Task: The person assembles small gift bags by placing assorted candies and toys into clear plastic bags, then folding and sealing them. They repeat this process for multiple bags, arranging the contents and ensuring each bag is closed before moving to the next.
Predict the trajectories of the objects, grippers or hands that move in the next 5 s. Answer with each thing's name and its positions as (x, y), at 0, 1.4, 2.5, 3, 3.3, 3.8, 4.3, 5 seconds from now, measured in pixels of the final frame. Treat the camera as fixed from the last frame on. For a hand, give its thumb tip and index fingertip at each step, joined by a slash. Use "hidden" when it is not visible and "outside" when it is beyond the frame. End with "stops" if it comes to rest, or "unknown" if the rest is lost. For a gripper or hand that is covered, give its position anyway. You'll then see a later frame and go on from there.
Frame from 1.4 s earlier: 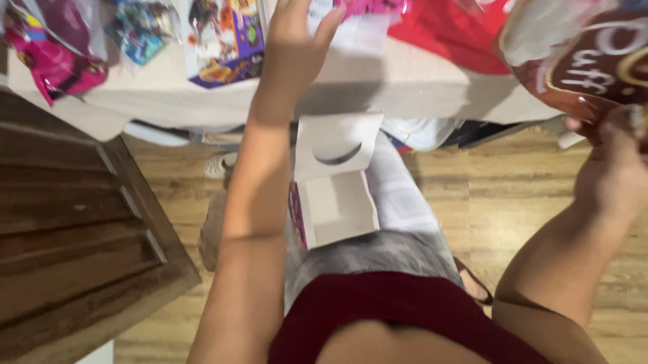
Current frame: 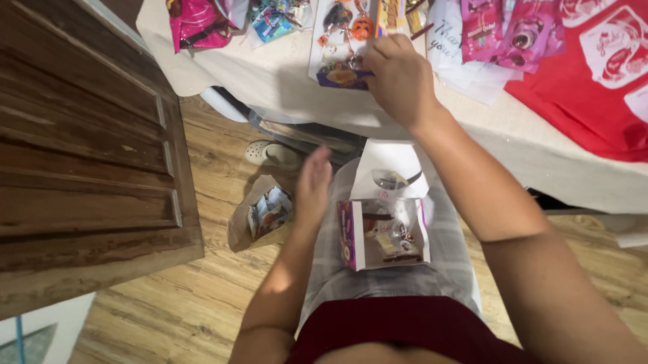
orange and purple Halloween display box: (356, 42) (336, 55) (335, 48) (267, 66) (282, 73) (299, 70) (263, 73) (291, 99)
bunch of wrapped Halloween lollipops: hidden hidden (318, 24) (402, 18) (393, 29) stops
small bunch of orange and black lollipops: hidden hidden hidden (268, 41) (282, 43) (308, 47) hidden hidden
orange pumpkin lollipop: hidden hidden hidden outside outside outside (246, 4) hidden
left hand: (331, 165)/(328, 148) (344, 93)/(332, 77) (336, 85)/(293, 47) (265, 123)/(237, 104) (285, 131)/(248, 104) (308, 117)/(273, 87) (278, 130)/(241, 111) (307, 162)/(274, 145)
right hand: (370, 76)/(365, 59) (317, 82)/(299, 32) (312, 2)/outside (375, 8)/(384, 3) outside/(383, 10) (311, 62)/(303, 28) outside unknown

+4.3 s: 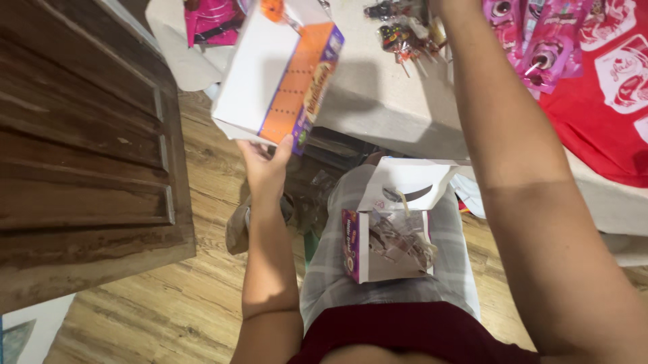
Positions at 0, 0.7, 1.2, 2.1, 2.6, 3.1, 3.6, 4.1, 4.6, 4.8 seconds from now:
orange and purple Halloween display box: (281, 79) (308, 107) (368, 137) (477, 268) (618, 235) outside outside outside outside outside
small purple carton with white flap: (390, 239) (390, 239) (390, 239) (429, 251) (582, 144) outside outside outside outside outside
opened pink candy bags: (213, 20) (213, 20) (213, 20) (213, 20) (213, 20) (213, 20) (213, 20) (213, 20) (226, 8) (221, 14)
left hand: (293, 138)/(255, 115) (319, 171)/(286, 152) (368, 214)/(342, 168) (422, 277)/(407, 218) (277, 62)/(262, 43) (336, 57)/(322, 29) outside outside (245, 35)/(163, 11) (236, 47)/(186, 28)

